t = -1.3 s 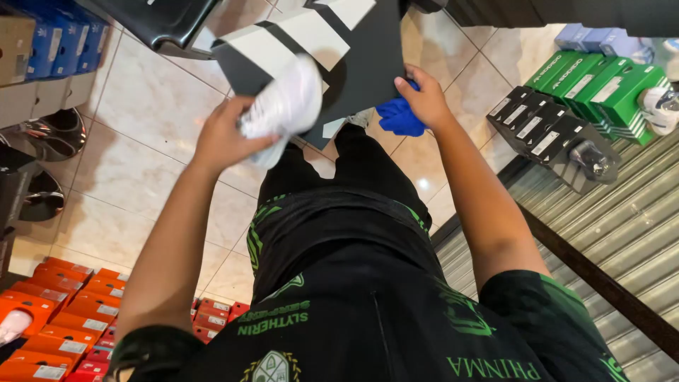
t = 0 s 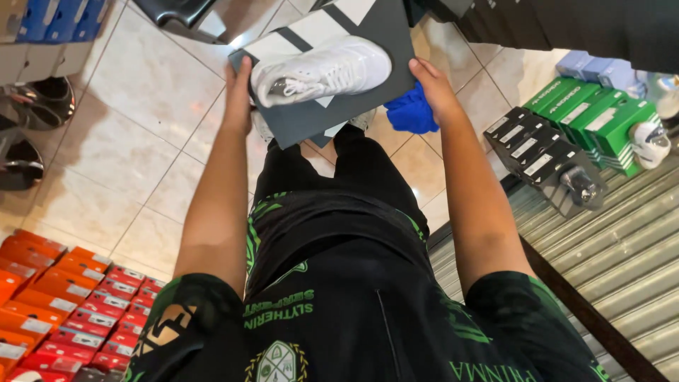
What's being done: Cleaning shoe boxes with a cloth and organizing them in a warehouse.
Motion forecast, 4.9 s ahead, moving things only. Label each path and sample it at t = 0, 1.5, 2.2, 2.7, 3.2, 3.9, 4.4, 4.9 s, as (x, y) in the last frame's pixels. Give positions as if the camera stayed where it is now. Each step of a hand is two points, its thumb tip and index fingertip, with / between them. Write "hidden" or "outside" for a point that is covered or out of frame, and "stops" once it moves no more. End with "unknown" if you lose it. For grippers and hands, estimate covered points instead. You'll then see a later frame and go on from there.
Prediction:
white sneaker: (324, 72) (229, 167) (257, 143) (235, 140) stops
black shoe box with white stripes: (324, 69) (218, 157) (248, 138) (231, 129) stops
blue cloth: (412, 111) (277, 157) (296, 130) (295, 192) (332, 104) (317, 62) (317, 51) (316, 38)
left hand: (247, 58)/(245, 53) (196, 178)/(197, 175) (225, 161)/(224, 164) (224, 174)/(222, 167) (280, 76)/(276, 74) (283, 72)/(276, 60) (284, 80)/(258, 66) (286, 75)/(277, 61)
right hand: (411, 62)/(406, 58) (258, 148)/(263, 134) (283, 121)/(286, 104) (306, 177)/(304, 175) (333, 109)/(365, 84) (308, 39)/(310, 29) unknown

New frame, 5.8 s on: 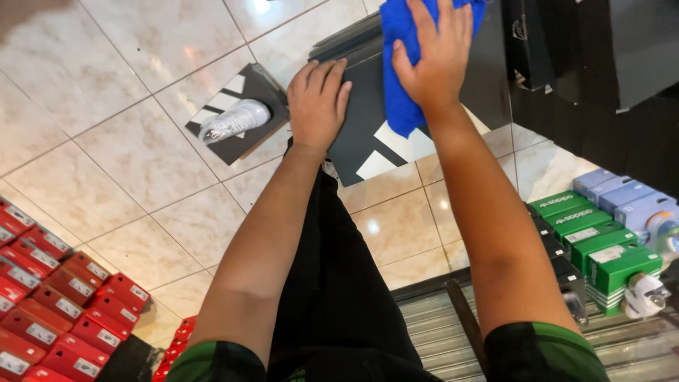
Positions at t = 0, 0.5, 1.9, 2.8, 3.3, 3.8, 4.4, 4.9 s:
blue cloth: (419, 58) (423, 44) (403, 143) (358, 156) (374, 100) (384, 84) (398, 62) (347, 109)
left hand: (348, 82)/(344, 62) (349, 81)/(346, 63) (351, 95)/(377, 53) (438, 75)/(462, 76) (435, 71)/(456, 81) (447, 52)/(479, 62) (450, 44)/(459, 73) (428, 63)/(463, 71)
right hand: (400, 40)/outside (398, 43)/outside (377, 123)/(414, 125) (363, 137)/(385, 157) (361, 53)/(394, 71) unknown

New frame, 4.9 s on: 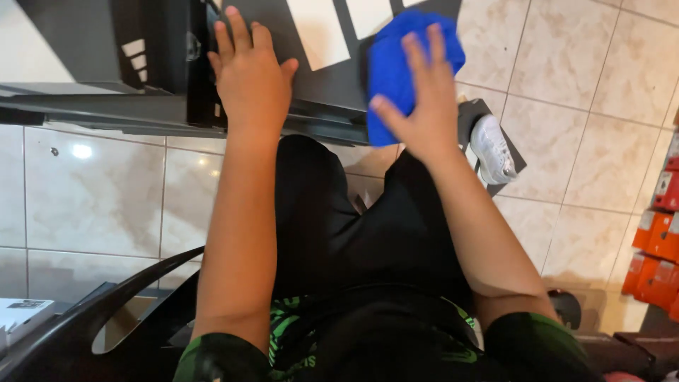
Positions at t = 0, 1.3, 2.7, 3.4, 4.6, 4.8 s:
blue cloth: (408, 72) outside (581, 203) (333, 170) (570, 186) (504, 190)
black shoe box with white stripes: (339, 53) (339, 53) (343, 136) (351, 112) (381, 69) (360, 35)
left hand: (289, 61)/(256, 27) (300, 78)/(311, 63) (229, 236)/(210, 190) (243, 226)/(227, 187) (282, 108)/(209, 66) (275, 19)/outside
right hand: (372, 100)/(408, 35) outside (627, 179)/(592, 161) (328, 254)/(283, 226) (555, 160)/(530, 146) (469, 154)/(467, 137)

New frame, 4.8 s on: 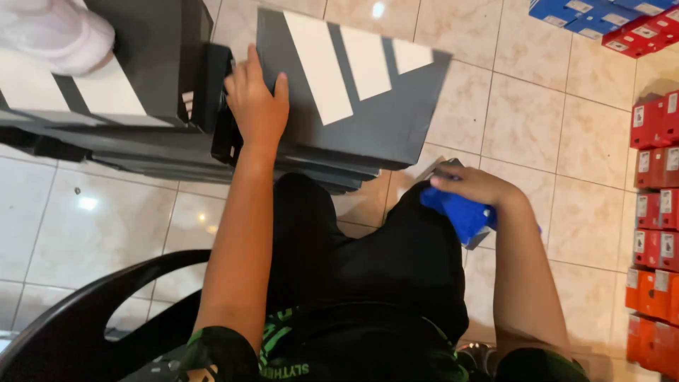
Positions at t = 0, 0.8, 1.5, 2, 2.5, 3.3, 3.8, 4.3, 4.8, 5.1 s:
blue cloth: (465, 212) (423, 205) (458, 175) (604, 209) (642, 129) outside outside (495, 3) (485, 13) outside
black shoe box with white stripes: (345, 90) (337, 115) (401, 62) (662, 1) outside outside outside outside stops
left hand: (281, 75)/(252, 46) (269, 75)/(256, 78) (344, 7)/(328, 12) outside outside outside outside outside outside outside
right hand: (432, 179)/(433, 171) (401, 165)/(406, 154) (442, 110)/(440, 124) (633, 145)/(588, 150) outside/(638, 92) outside outside outside/(491, 6) (489, 9)/(485, 15) outside

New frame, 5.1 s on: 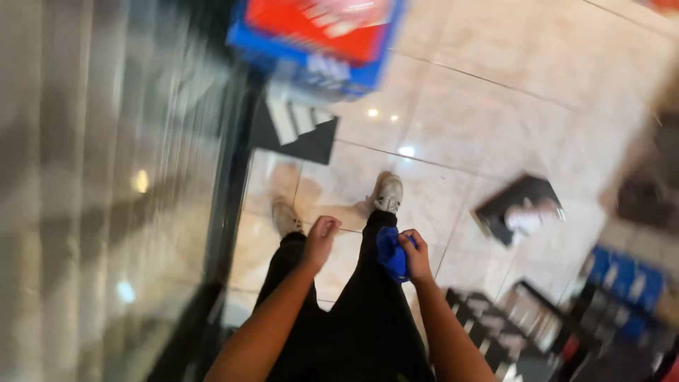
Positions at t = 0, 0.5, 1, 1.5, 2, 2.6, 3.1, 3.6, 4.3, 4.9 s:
blue cloth: (392, 253) (515, 374) outside outside outside outside outside (505, 370) outside (497, 357)
left hand: (337, 221)/(338, 220) outside/(511, 354) outside outside outside outside outside outside outside (511, 370)/(499, 372)
right hand: (399, 234)/(399, 236) outside/(540, 381) outside outside outside outside outside (522, 370)/outside outside (497, 363)/(497, 352)

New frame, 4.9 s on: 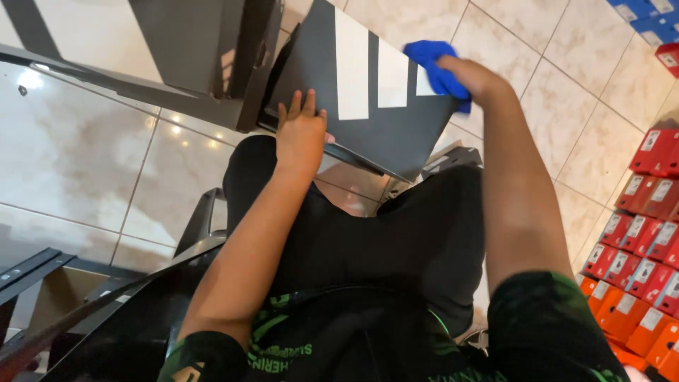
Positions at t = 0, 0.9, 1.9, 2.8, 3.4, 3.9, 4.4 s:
blue cloth: (438, 70) (264, 139) (513, 195) (346, 209) (380, 208) (590, 215) (454, 188)
black shoe box with white stripes: (366, 90) (366, 90) (377, 128) (336, 170) (340, 170) (357, 170) (382, 116)
left hand: (328, 138)/(322, 116) (340, 123)/(323, 109) (296, 126)/(262, 84) (227, 222)/(235, 198) (228, 222)/(236, 199) (259, 227)/(227, 170) (337, 66)/(308, 24)
right hand: (438, 63)/(431, 81) (300, 137)/(286, 138) (527, 194)/(560, 154) (342, 230)/(328, 208) (370, 211)/(365, 188) (569, 172)/(565, 172) (454, 150)/(457, 136)

